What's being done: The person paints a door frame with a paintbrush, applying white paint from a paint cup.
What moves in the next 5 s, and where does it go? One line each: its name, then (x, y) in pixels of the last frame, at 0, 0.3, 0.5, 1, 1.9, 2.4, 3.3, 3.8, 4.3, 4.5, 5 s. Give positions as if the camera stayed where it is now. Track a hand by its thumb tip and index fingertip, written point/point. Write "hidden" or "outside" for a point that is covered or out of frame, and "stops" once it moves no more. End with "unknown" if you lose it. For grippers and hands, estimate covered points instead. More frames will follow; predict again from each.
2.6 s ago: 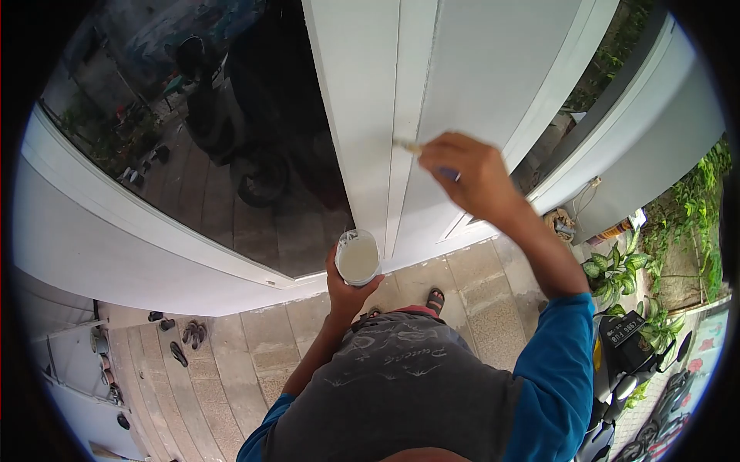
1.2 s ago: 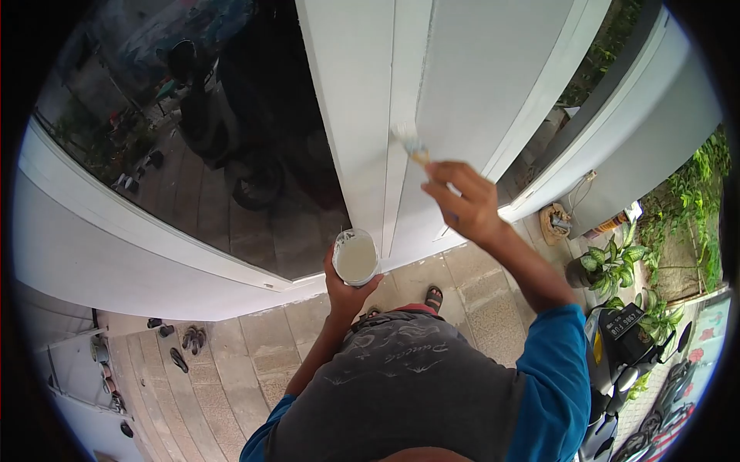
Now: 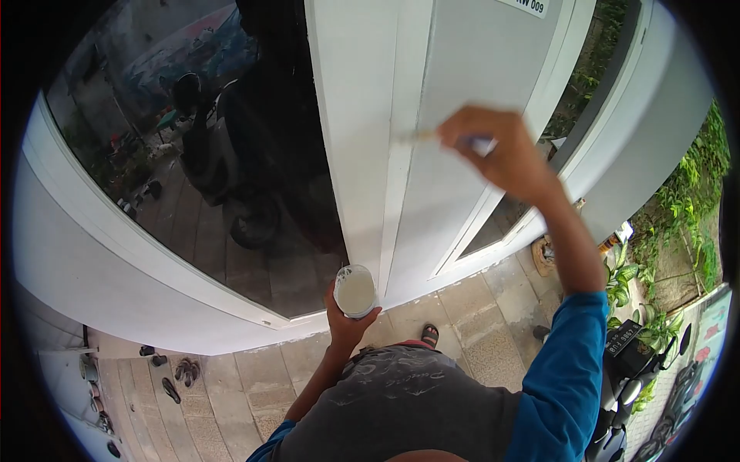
plastic paint cup: (355, 291) (357, 292) (360, 291) (362, 291) (380, 276) (409, 270) (397, 287) (382, 294) (370, 295) (367, 295) (380, 291)
paintbrush with blue-tipped wooden handle: (439, 137) (460, 21) (424, 149) outside outside outside (483, 6) (414, 212) (428, 139) (416, 211) (455, 137)
left hand: (378, 309)/(336, 281) (379, 310)/(338, 280) (382, 311)/(339, 277) (386, 313)/(344, 275) (405, 294)/(359, 266) (435, 280)/(385, 260) (423, 295)/(372, 281) (410, 305)/(358, 287) (399, 306)/(347, 286) (395, 307)/(344, 285) (408, 304)/(357, 281)
right hand: (449, 144)/(446, 138) (473, 48)/(466, 38) (442, 181)/(438, 178) outside unknown

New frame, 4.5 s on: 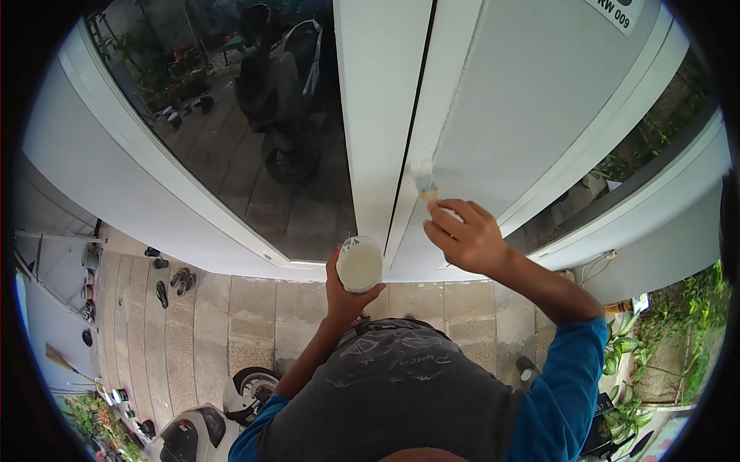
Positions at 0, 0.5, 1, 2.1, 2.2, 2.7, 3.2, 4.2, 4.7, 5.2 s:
plastic paint cup: (360, 264) (373, 266) (393, 278) (460, 275) (457, 274) (457, 271) (455, 266) (455, 262) (447, 262) (444, 264)
paintbrush with blue-tipped wooden handle: (430, 198) (487, 130) (462, 225) (493, 264) (488, 264) (487, 259) (486, 257) (496, 238) (485, 254) (481, 259)
left hand: (383, 287)/(340, 247) (396, 288)/(354, 247) (417, 297)/(371, 262) (474, 292)/(442, 247) (472, 291)/(440, 247) (471, 292)/(435, 246) (471, 284)/(433, 238) (468, 283)/(426, 238) (465, 280)/(421, 239) (465, 282)/(417, 241)
right hand: (442, 227)/(435, 222) (494, 175)/(494, 165) (465, 234)/(467, 229) (491, 270)/(496, 258) (487, 270)/(491, 258) (486, 263)/(490, 246) (485, 261)/(488, 248) (500, 231)/(505, 218) (478, 261)/(484, 246) (473, 266)/(479, 251)

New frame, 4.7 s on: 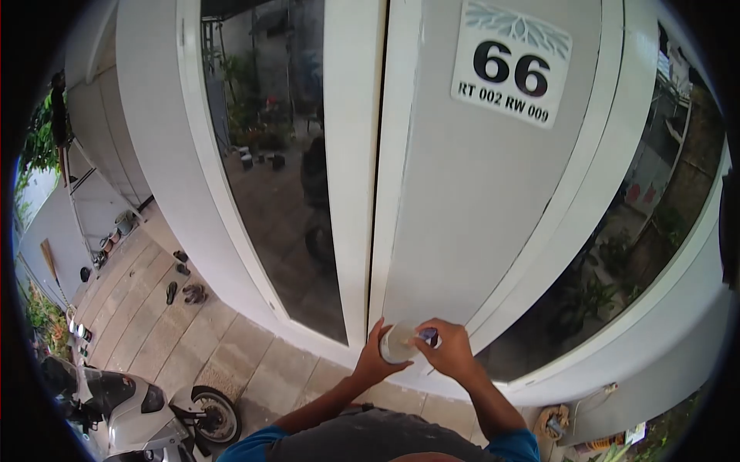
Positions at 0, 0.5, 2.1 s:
plastic paint cup: (398, 344) (393, 344) (366, 313)
paintbrush with blue-tipped wooden handle: (420, 337) (413, 340) (429, 275)
left hand: (411, 366)/(381, 318) (408, 366)/(377, 318) (380, 342)/(347, 289)
right hand: (411, 341)/(421, 331) (405, 343)/(413, 333) (455, 266)/(453, 271)

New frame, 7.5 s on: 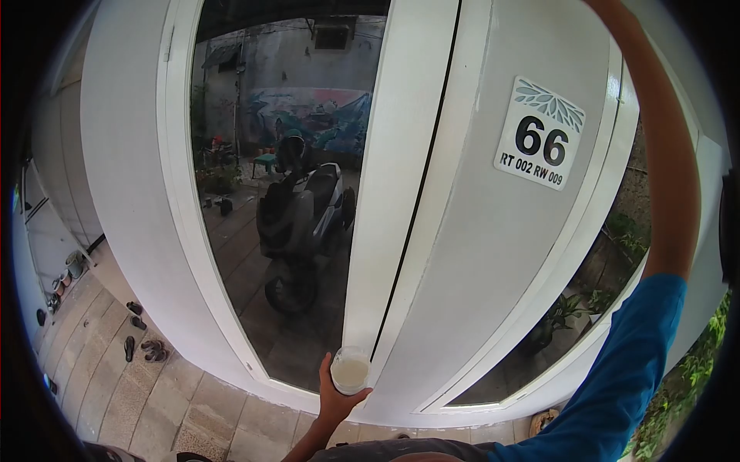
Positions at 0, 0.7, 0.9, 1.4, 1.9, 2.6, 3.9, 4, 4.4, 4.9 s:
paintbrush with blue-tipped wooden handle: hidden hidden hidden (447, 328) (443, 330) hidden (517, 47) (513, 46) (506, 56) (495, 71)
right hand: outside outside outside (452, 352)/(469, 341) (457, 330)/(466, 319) (562, 27)/(558, 34) (543, 32)/(545, 39) (549, 21)/(551, 30) (534, 26)/(540, 28) outside

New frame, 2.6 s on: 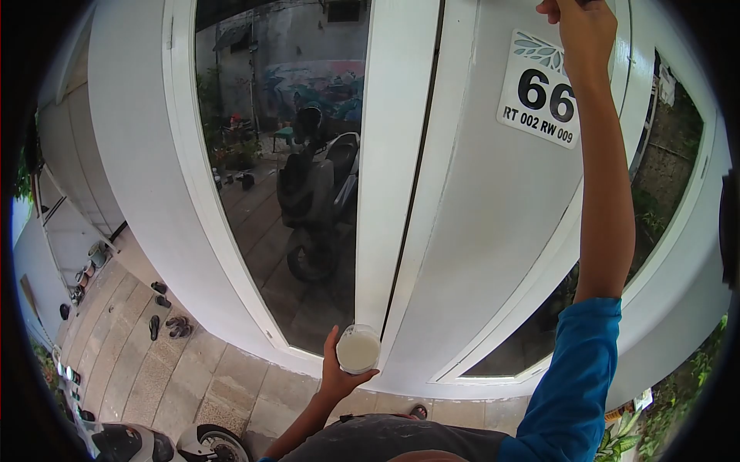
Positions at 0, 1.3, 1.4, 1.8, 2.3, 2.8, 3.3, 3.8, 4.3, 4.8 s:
paintbrush with blue-tipped wooden handle: hidden outside outside (493, 6) (482, 20) (469, 37) (470, 76) outside (485, 82) (426, 266)
right hand: outside outside outside outside outside (474, 27)/(483, 21) (469, 80)/(469, 72) outside (477, 85)/(485, 74) (435, 276)/(438, 273)

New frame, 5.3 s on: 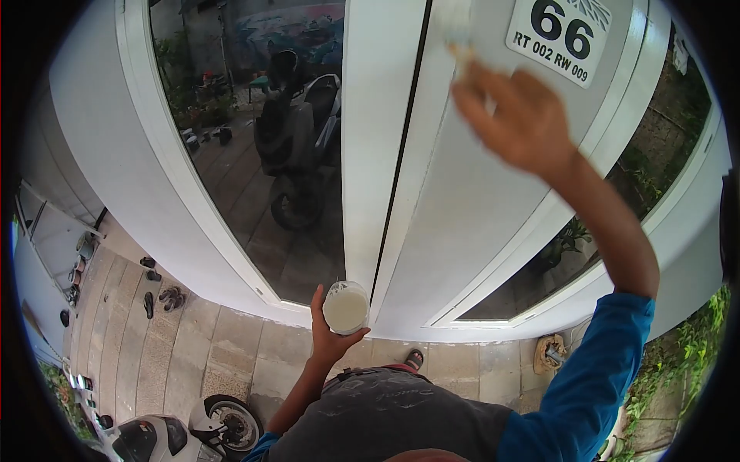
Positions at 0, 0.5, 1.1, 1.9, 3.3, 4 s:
plastic paint cup: (346, 307) (348, 305) (346, 308) (343, 311) (356, 299) (362, 290)
paintbrush with blue-tipped wooden handle: (465, 58) (428, 238) (356, 298) (351, 304) (381, 282) (411, 261)
left hand: (368, 331)/(319, 288) (369, 330)/(315, 283) (368, 329)/(313, 281) (367, 328)/(313, 283) (376, 319)/(328, 280) (384, 317)/(332, 267)
right hand: (473, 101)/(471, 100) (435, 245)/(440, 234) (355, 306)/(359, 295) (348, 312)/(350, 300) (376, 281)/(382, 277) (436, 247)/(433, 251)

